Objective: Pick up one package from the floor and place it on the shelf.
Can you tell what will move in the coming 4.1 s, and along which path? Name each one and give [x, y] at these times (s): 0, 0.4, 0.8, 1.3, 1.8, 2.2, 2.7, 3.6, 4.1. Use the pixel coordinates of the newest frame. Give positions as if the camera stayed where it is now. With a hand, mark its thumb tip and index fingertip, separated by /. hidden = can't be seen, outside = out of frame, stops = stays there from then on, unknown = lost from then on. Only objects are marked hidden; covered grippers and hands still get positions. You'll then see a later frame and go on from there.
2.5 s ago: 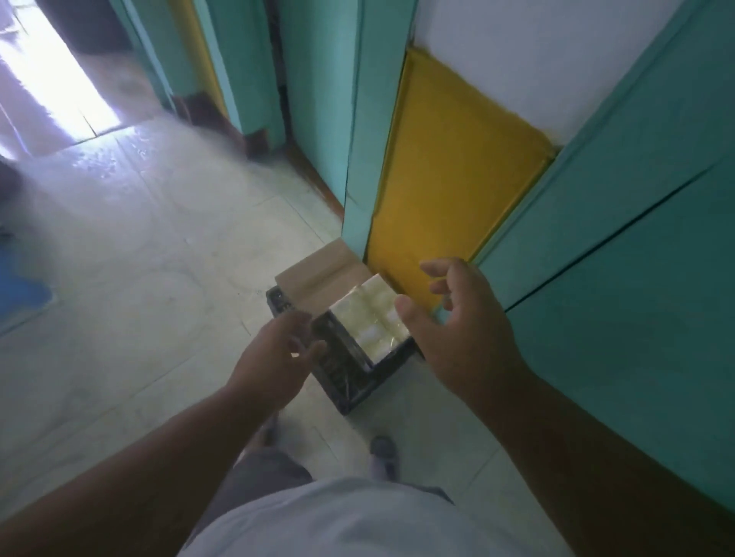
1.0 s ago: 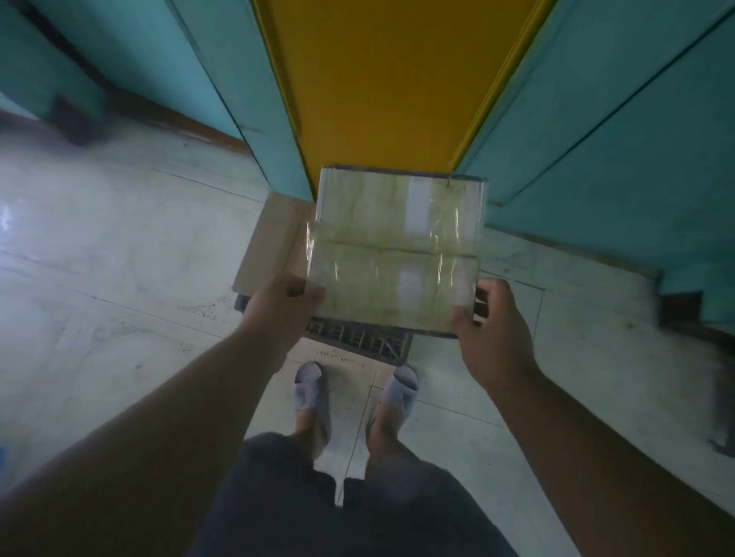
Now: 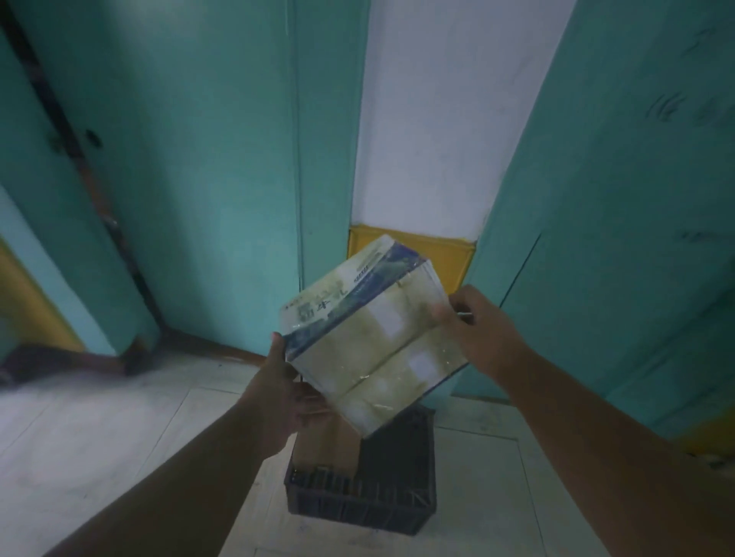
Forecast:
white and blue taped carton: [373, 335] [369, 331] [381, 337] [353, 316] [365, 311] [404, 311] [643, 394] outside outside
left hand: [280, 332]/[325, 361] [342, 399]/[334, 367] [316, 358]/[324, 365] [323, 366]/[313, 357] [321, 355]/[314, 302] [347, 340]/[341, 303] [584, 364]/[574, 328] outside outside
right hand: [431, 303]/[448, 316] [430, 299]/[429, 293] [427, 312]/[436, 287] [421, 311]/[436, 305] [412, 305]/[435, 298] [443, 280]/[473, 240] [730, 447]/outside outside unknown

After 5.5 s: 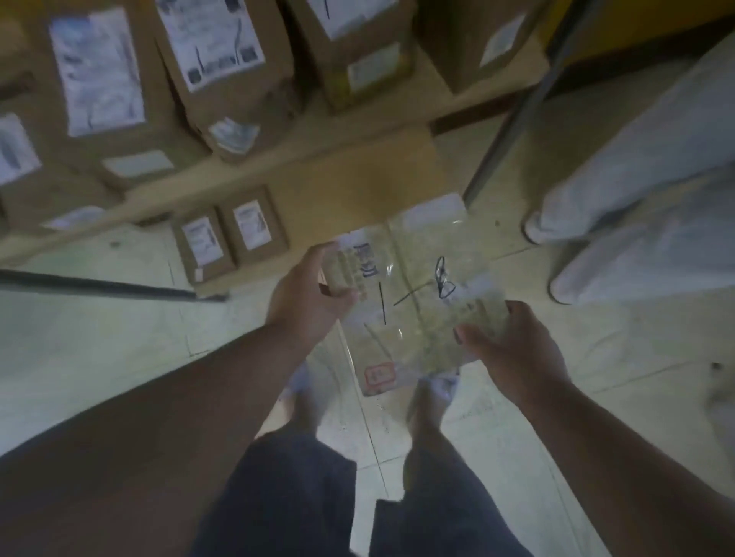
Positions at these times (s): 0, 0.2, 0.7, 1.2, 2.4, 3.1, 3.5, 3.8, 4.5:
white and blue taped carton: [413, 293] [393, 275] [326, 203] [315, 196] outside hidden hidden hidden hidden
left hand: [359, 290]/[339, 242] [358, 279]/[343, 241] [302, 218]/[288, 189] [290, 209]/[284, 185] outside outside outside outside outside
right hand: [460, 329]/[489, 316] [427, 303]/[449, 302] [356, 230]/[373, 208] [352, 211]/[360, 191] outside unknown

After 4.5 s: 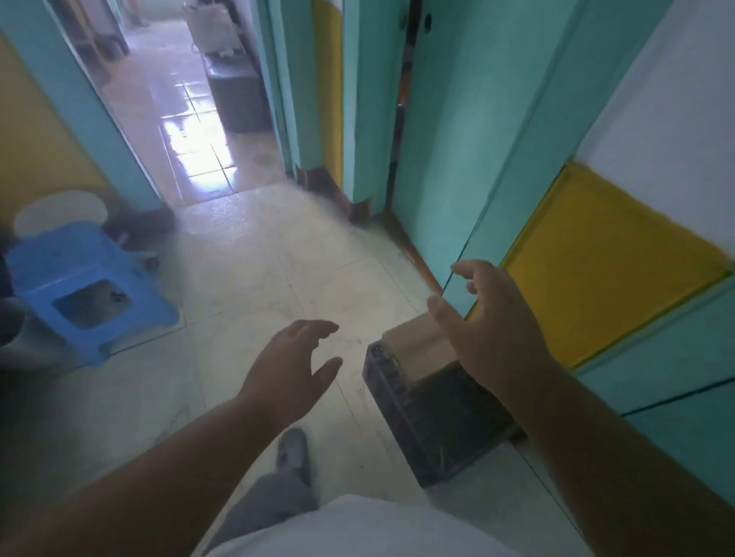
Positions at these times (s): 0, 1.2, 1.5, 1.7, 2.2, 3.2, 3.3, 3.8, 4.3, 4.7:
brown cardboard box with yellow tape: [420, 348] [430, 339] [431, 322] [428, 275] [429, 181] [405, 107] [403, 109] [392, 128] [386, 113] [401, 132]
left hand: [339, 359]/[336, 325] [394, 335]/[398, 330] [398, 314]/[398, 310] [398, 272]/[394, 274] [378, 200]/[390, 174] [352, 177]/[368, 101] [350, 176]/[368, 101] [356, 143]/[363, 137] [345, 129]/[353, 129] [355, 147]/[367, 140]
right hand: [428, 296]/[449, 265] [432, 352]/[452, 353] [437, 338]/[457, 337] [440, 292]/[466, 289] [423, 198]/[460, 200] [412, 85]/[488, 80] [420, 79]/[506, 62] [412, 106]/[468, 73] [412, 70]/[461, 120] [427, 138]/[457, 123]

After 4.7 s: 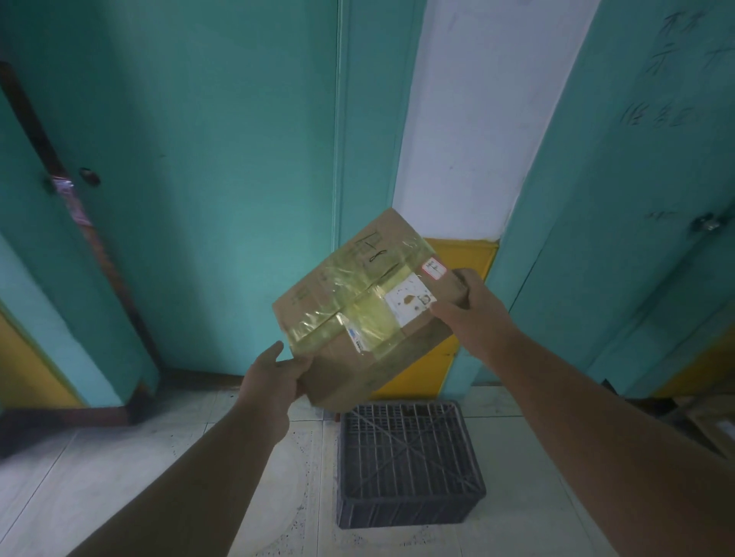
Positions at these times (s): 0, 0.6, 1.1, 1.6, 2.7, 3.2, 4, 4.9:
brown cardboard box with yellow tape: [367, 310] [418, 324] [694, 402] outside outside outside outside outside
left hand: [314, 356]/[289, 338] [356, 358]/[331, 334] [619, 449]/[593, 408] outside outside outside outside outside
right hand: [434, 303]/[440, 278] [487, 314]/[499, 283] outside outside outside outside outside outside

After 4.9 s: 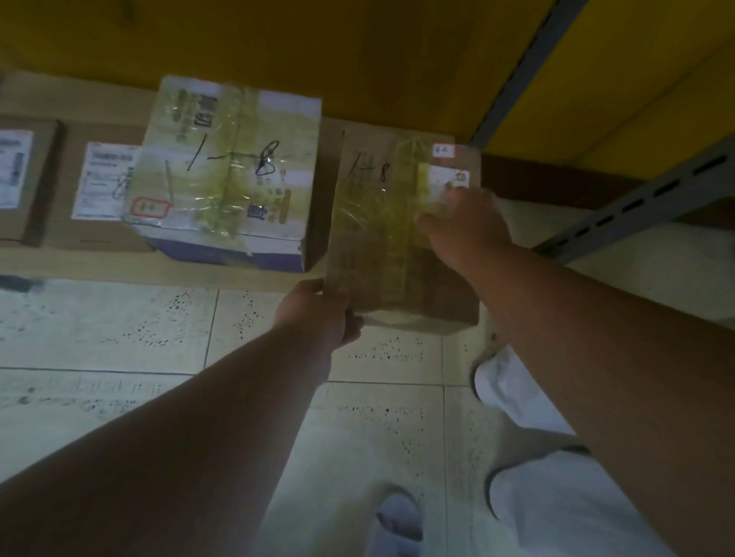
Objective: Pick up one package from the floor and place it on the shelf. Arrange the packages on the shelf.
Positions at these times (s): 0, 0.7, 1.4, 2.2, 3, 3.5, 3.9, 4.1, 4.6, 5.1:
brown cardboard box with yellow tape: [404, 227] [396, 201] [401, 215] [401, 215] hidden hidden hidden hidden hidden hidden
left hand: [339, 290]/[336, 282] [354, 286]/[340, 260] [293, 393]/[284, 326] unknown
right hand: [418, 209]/[440, 192] [398, 292]/[403, 218] [368, 353]/[405, 271] unknown

